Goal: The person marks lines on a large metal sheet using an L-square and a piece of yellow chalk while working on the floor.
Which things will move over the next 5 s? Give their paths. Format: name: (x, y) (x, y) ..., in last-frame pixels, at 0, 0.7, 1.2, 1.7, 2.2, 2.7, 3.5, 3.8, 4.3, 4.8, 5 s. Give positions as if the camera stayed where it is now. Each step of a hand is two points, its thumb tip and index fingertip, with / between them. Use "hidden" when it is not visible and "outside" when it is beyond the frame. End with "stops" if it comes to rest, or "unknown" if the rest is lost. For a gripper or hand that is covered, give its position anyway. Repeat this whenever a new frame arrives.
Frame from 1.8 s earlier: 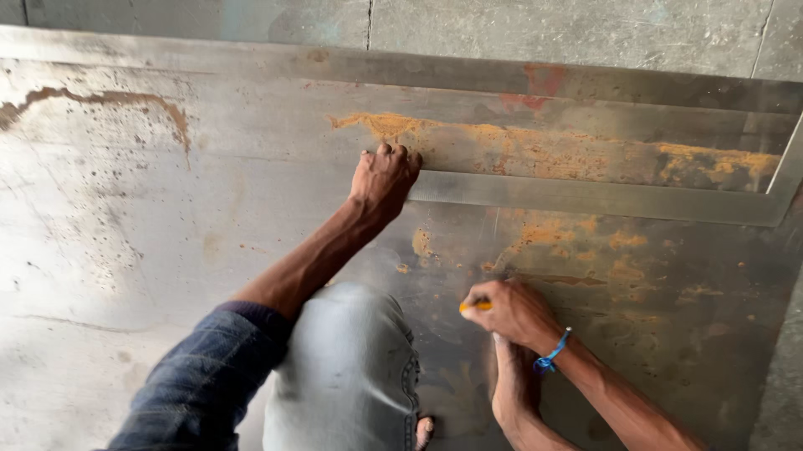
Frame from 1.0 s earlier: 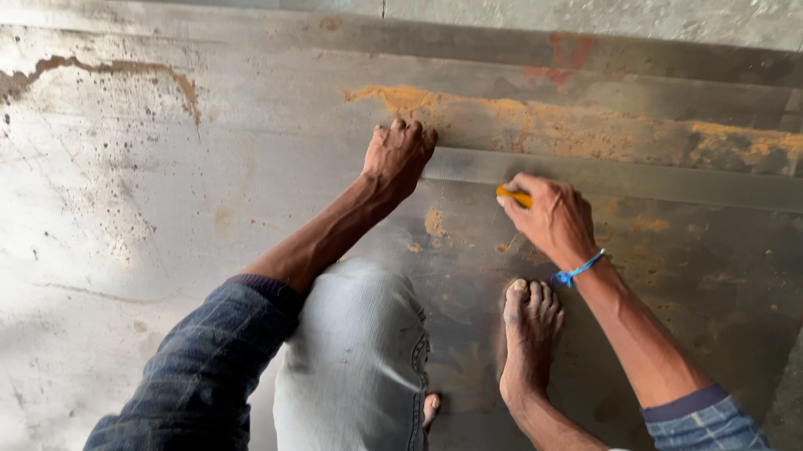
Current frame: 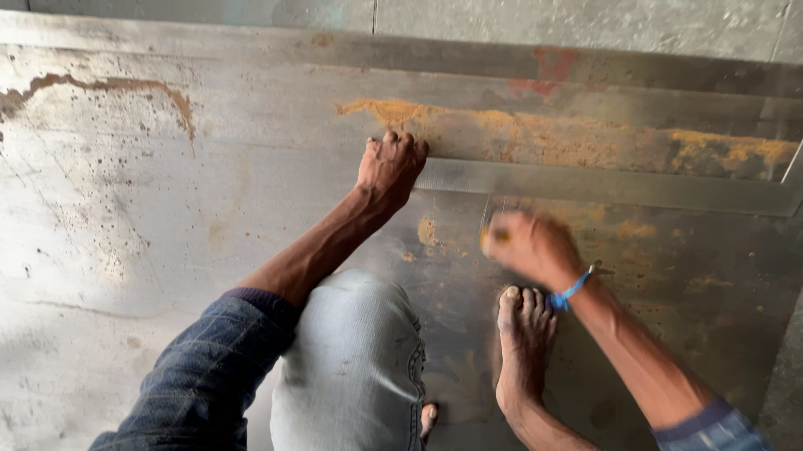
steel L-square ruler: (665, 189) (663, 189) (662, 187) (662, 189) (668, 188) (652, 188) (379, 169) (384, 170) stops
yellow chalk piece: (496, 234) (515, 208) (501, 263) (526, 210) (504, 271) (674, 253) (501, 139) (506, 142) stops
left hand: (401, 177)/(414, 144) (401, 180)/(411, 151) (404, 175)/(413, 147) (401, 181)/(412, 151) (405, 175)/(416, 143) (408, 176)/(413, 156) (314, 190)/(316, 142) (330, 186)/(338, 148) (338, 189)/(353, 151) stops
right hand: (494, 246)/(501, 245) (504, 214)/(510, 199) (496, 275)/(499, 264) (515, 215)/(520, 201) (498, 282)/(503, 274) (657, 259)/(688, 233) (490, 167)/(503, 161) (494, 163)/(514, 151) (492, 167)/(519, 156) (496, 169)/(520, 154) (496, 170)/(516, 148)

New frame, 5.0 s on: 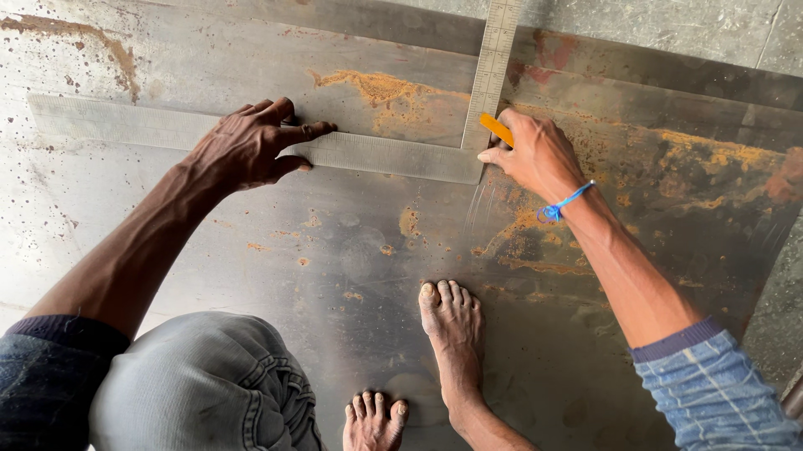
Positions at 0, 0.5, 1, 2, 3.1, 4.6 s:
yellow chalk piece: (497, 129) (574, 190) (495, 208) (494, 212) (481, 211) (468, 207)
right hand: (483, 158)/(505, 135) (557, 192)/(569, 171) (479, 215)/(485, 195) (482, 219)/(487, 201) (468, 214)/(475, 197) (460, 230)/(468, 229)

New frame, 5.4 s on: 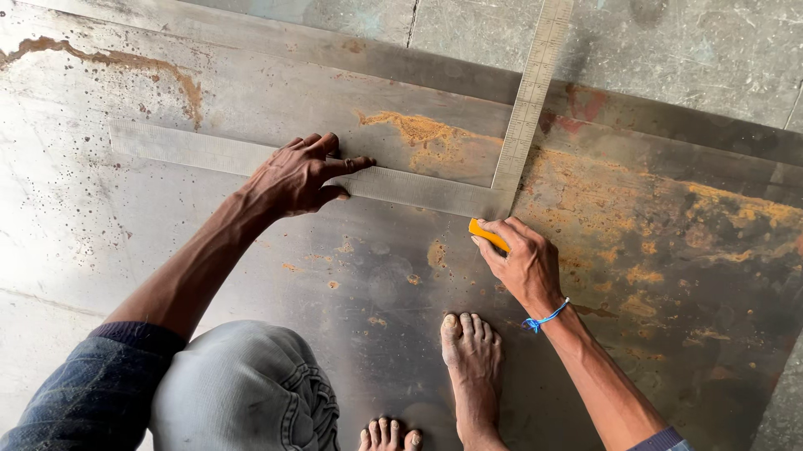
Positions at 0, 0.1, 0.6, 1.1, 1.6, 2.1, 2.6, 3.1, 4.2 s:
steel L-square ruler: (400, 187) (401, 188) (403, 186) (401, 186) (404, 192) (370, 184) (368, 186) (366, 183) (361, 190)
yellow chalk piece: (488, 234) (488, 235) (492, 237) (485, 231) (543, 181) (496, 164) (495, 163) (492, 165) (491, 177)
left hand: (350, 199)/(373, 161) (350, 199)/(373, 162) (353, 197)/(374, 162) (350, 198)/(373, 161) (348, 202)/(370, 164) (320, 197)/(340, 160) (315, 196)/(336, 160) (317, 197)/(333, 156) (118, 160)/(134, 131)
right hand: (477, 238)/(483, 223) (477, 239)/(485, 229) (482, 244)/(487, 224) (478, 238)/(484, 226) (513, 200)/(529, 175) (476, 191)/(497, 181) (476, 190)/(502, 182) (473, 206)/(499, 181) (469, 209)/(498, 184)

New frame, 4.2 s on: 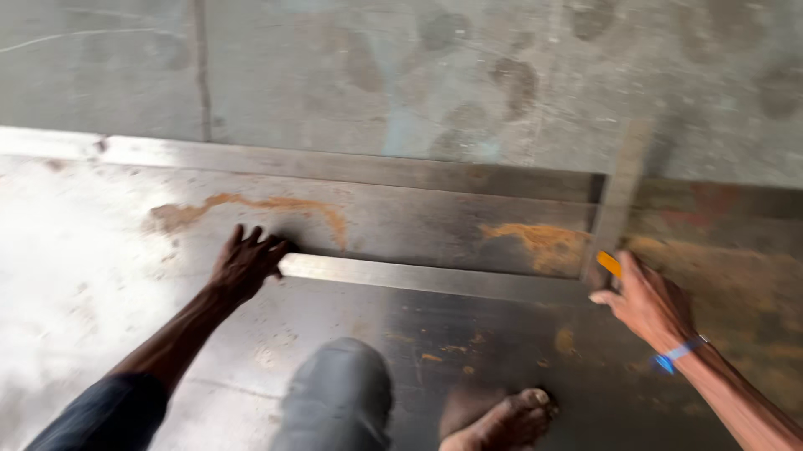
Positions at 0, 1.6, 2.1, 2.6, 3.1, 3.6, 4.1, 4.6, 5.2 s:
steel L-square ruler: (483, 284) (456, 299) (476, 298) (476, 296) (475, 303) (475, 298) (479, 308) (477, 301) (476, 301)
yellow chalk piece: (610, 264) (577, 297) (362, 309) (365, 302) (353, 311) (357, 299) (349, 312) (352, 298) (347, 306)
left hand: (273, 274)/(281, 248) (290, 273)/(294, 246) stops
right hand: (591, 297)/(619, 270) (542, 305)/(558, 292) (352, 314)/(357, 296) (354, 313)/(362, 302) (344, 315)/(348, 299) (349, 307)/(355, 295) (341, 314)/(343, 300) (343, 311)/(351, 301) (340, 312)/(342, 296)

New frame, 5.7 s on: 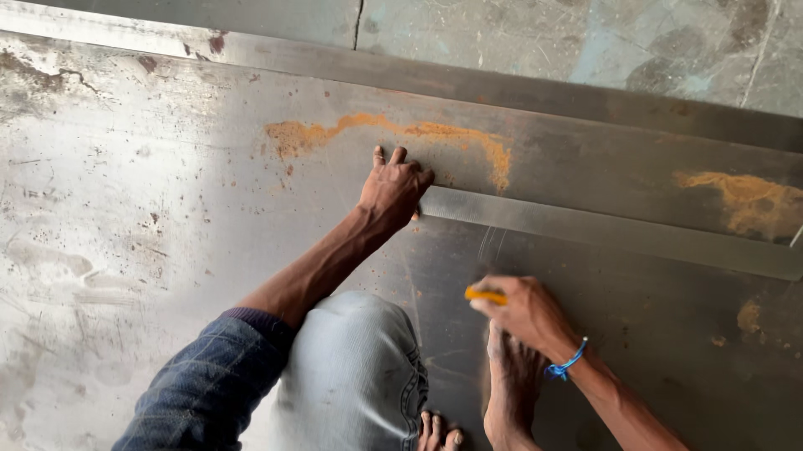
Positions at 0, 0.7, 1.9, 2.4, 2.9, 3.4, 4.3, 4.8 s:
steel L-square ruler: (671, 242) (672, 234) (668, 243) (442, 180) (400, 189) stops
yellow chalk piece: (486, 296) (490, 291) (763, 248) (595, 179) (526, 179) (526, 177) (521, 231) (495, 236)
left hand: (416, 205)/(423, 175) (414, 205)/(423, 174) (415, 213)/(420, 182) (325, 182)/(322, 137) (329, 192)/(324, 160) stops
right hand: (480, 292)/(480, 280) (484, 296)/(485, 286) (717, 254)/(732, 247) (566, 206)/(575, 190) (512, 204)/(531, 196) (512, 201)/(530, 194) (509, 228)/(516, 212) (482, 242)/(491, 226)

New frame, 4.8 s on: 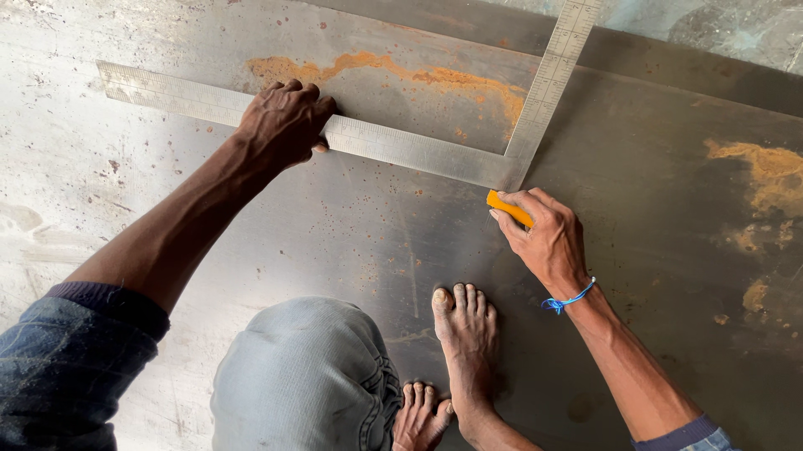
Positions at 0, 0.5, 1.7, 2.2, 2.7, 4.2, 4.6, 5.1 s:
steel L-square ruler: (406, 150) (407, 142) (408, 153) (406, 147) (407, 150) (366, 140) stops
yellow chalk piece: (509, 207) (477, 258) (489, 203) (483, 197) (490, 202) (500, 129) stops
left hand: (320, 149)/(318, 114) (320, 140)/(320, 107) (325, 147)/(323, 121) (325, 143)/(322, 118) (327, 145)/(323, 118) (279, 138)/(276, 103) (281, 140)/(269, 101) (279, 136)/(269, 102)
right hand: (495, 213)/(505, 196) (476, 246)/(480, 234) (478, 210)/(485, 192) (470, 214)/(479, 206) (478, 205)/(485, 188) (475, 158)/(505, 145) (476, 159)/(504, 140) (474, 162)/(501, 133)

